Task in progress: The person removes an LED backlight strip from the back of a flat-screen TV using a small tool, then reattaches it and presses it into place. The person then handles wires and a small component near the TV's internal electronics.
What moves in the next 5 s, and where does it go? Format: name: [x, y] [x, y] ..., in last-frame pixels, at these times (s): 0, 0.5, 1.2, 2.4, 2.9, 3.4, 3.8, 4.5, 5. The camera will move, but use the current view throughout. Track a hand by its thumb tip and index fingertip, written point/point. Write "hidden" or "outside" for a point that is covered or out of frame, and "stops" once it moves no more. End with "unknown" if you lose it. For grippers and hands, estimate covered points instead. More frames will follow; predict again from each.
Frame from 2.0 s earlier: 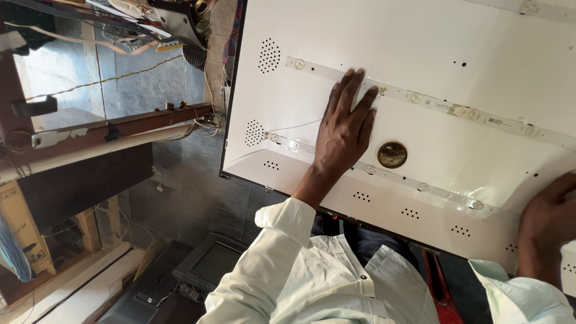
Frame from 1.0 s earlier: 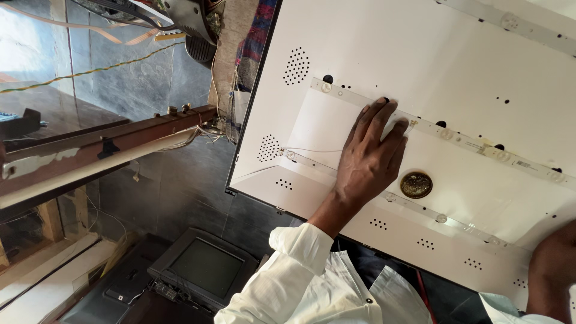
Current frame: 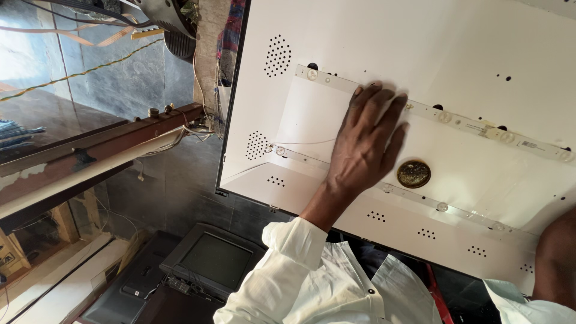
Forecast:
long white LED backlight strip: [527, 144] [534, 149] [536, 147] [561, 140] [563, 138] [544, 127] [542, 119] [530, 111] [532, 114]
left hand: [400, 124]/[401, 95] [323, 83]/[324, 72] [327, 76]/[330, 68] [327, 74]/[331, 73] [297, 77]/[307, 73] [298, 62]/[305, 60] [385, 105]/[392, 68] [399, 111]/[393, 64] [397, 111]/[393, 65]
right hand: outside/[562, 204] outside/[564, 205] outside/[562, 205] outside outside outside outside outside outside

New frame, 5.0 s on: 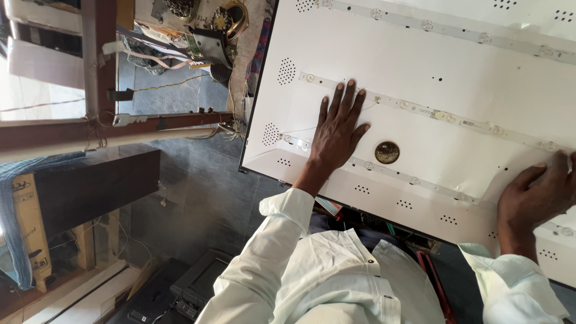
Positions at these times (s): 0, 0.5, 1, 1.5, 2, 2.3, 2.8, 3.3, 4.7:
long white LED backlight strip: [468, 122] [466, 125] [463, 126] [463, 127] [454, 131] [454, 131] hidden hidden hidden
white ribbon cable: hidden hidden hidden hidden hidden hidden [358, 225] [367, 221] [344, 233]
left hand: [369, 124]/[362, 89] [369, 125]/[362, 90] [368, 126]/[362, 92] [366, 128]/[358, 94] [279, 163]/[281, 149] [281, 212]/[285, 205] [311, 258]/[315, 251] [316, 252]/[320, 244] [353, 258]/[366, 231]
right hand: [548, 176]/[552, 161] [541, 183]/[547, 167] [540, 181]/[543, 166] [536, 182]/[540, 169] [536, 186]/[541, 174] [491, 228]/[485, 225] [360, 246]/[360, 235] [364, 224]/[365, 219] [359, 256]/[359, 247]

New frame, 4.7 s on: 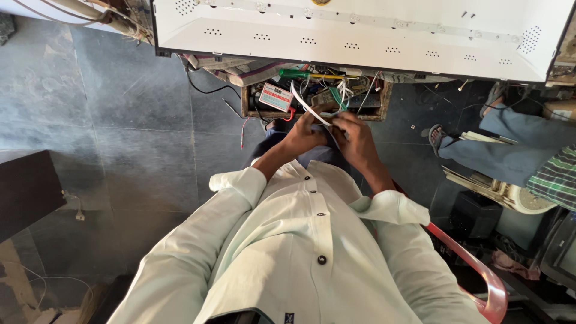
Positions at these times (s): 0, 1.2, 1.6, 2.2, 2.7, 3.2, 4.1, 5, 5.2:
white ribbon cable: [313, 112] [299, 107] [298, 111] [326, 128] [318, 122] [321, 123] [317, 106] stops
thin white wire piece: hidden hidden hidden [292, 116] [295, 135] [270, 134] hidden [281, 111] [288, 112]
green-handled wire cutters: hidden hidden hidden hidden hidden hidden [345, 106] [303, 139] [316, 145]
left hand: [327, 139]/[332, 110] [272, 94]/[270, 90] [250, 94]/[253, 93] [292, 116]/[295, 117] [300, 142]/[300, 144] [255, 127]/[258, 127] [251, 119]/[263, 120] [268, 110]/[275, 113] [270, 110]/[274, 114]
right hand: [333, 128]/[330, 119] [337, 125]/[337, 120] [339, 129]/[338, 124] [318, 138]/[316, 121] [332, 116]/[326, 119] [343, 93]/[347, 75] [339, 113]/[334, 98] [312, 160]/[300, 119] [317, 144]/[304, 124]

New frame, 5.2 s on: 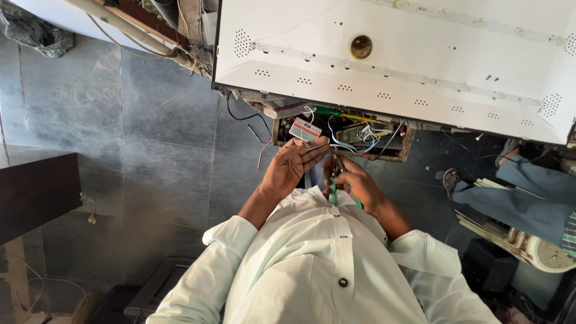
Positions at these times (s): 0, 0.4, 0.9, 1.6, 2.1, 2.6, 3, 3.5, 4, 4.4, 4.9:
thin white wire piece: [315, 147] [318, 144] [318, 146] [316, 150] [322, 150] [327, 143] [353, 98] outside outside outside outside
green-handled wire cutters: [336, 178] [338, 175] [336, 174] [334, 176] [343, 167] [351, 147] [411, 91] outside outside outside outside
left hand: [298, 143]/[302, 147] [301, 144]/[305, 146] [301, 146]/[304, 147] [301, 153]/[301, 156] [302, 150]/[304, 152] [316, 144]/[322, 142] [308, 82]/[304, 83] [315, 25]/[312, 28] outside outside outside
right hand: [337, 178]/[326, 157] [335, 175]/[322, 164] [334, 175]/[322, 164] [331, 177]/[320, 167] [337, 171]/[333, 166] [339, 148]/[342, 147] [391, 90]/[392, 94] outside unknown

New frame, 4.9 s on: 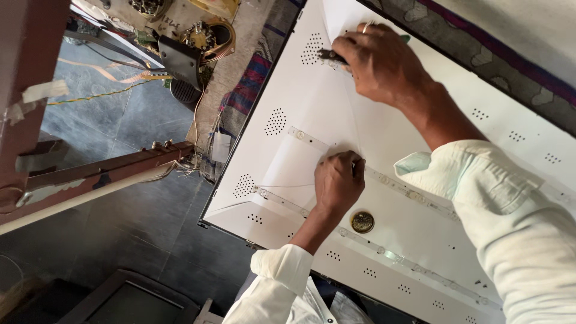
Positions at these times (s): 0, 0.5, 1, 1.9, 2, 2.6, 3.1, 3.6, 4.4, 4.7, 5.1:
thin white wire piece: [353, 117] [344, 107] [337, 109] [338, 200] [343, 245] [316, 313] [313, 319] [310, 300] [313, 248] [320, 255] [338, 273]
green-handled wire cutters: [337, 57] [321, 42] [306, 42] [379, 194] [378, 246] outside outside [308, 321] [336, 247] hidden hidden
left hand: [362, 161]/[358, 165] [361, 156]/[358, 162] [357, 159]/[354, 162] [321, 214]/[323, 199] [336, 247]/[336, 242] outside outside [293, 313]/[297, 312] [316, 237]/[316, 238] [319, 249]/[318, 250] [334, 278]/[332, 274]
right hand: [348, 63]/[343, 52] [332, 48]/[329, 37] [323, 51]/[320, 37] [351, 200]/[360, 190] [351, 242]/[354, 236] outside outside outside [334, 252]/[337, 243] [342, 231]/[348, 222] [343, 281]/[344, 274]

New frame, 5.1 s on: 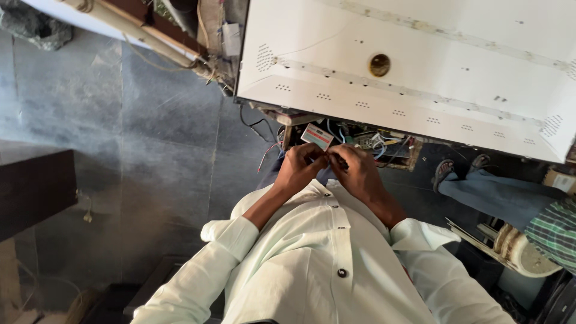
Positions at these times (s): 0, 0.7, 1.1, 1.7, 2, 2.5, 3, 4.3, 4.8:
thin white wire piece: [326, 155] [328, 165] [328, 171] [332, 149] [333, 155] [336, 149] [329, 159] hidden [321, 160]
left hand: [323, 161]/[322, 160] [336, 167]/[328, 167] [322, 154]/[322, 156] [314, 145]/[315, 152] [330, 148]/[334, 152] [333, 145]/[333, 152] [325, 143]/[327, 153] [321, 150]/[318, 149] [315, 141]/[313, 143]
right hand: [330, 159]/[330, 151] [333, 181]/[339, 163] [344, 166]/[351, 168] [359, 146]/[348, 148] [333, 167]/[331, 170] [339, 156]/[340, 153] [338, 148]/[337, 140] [325, 158]/[334, 151] [335, 149]/[341, 146]

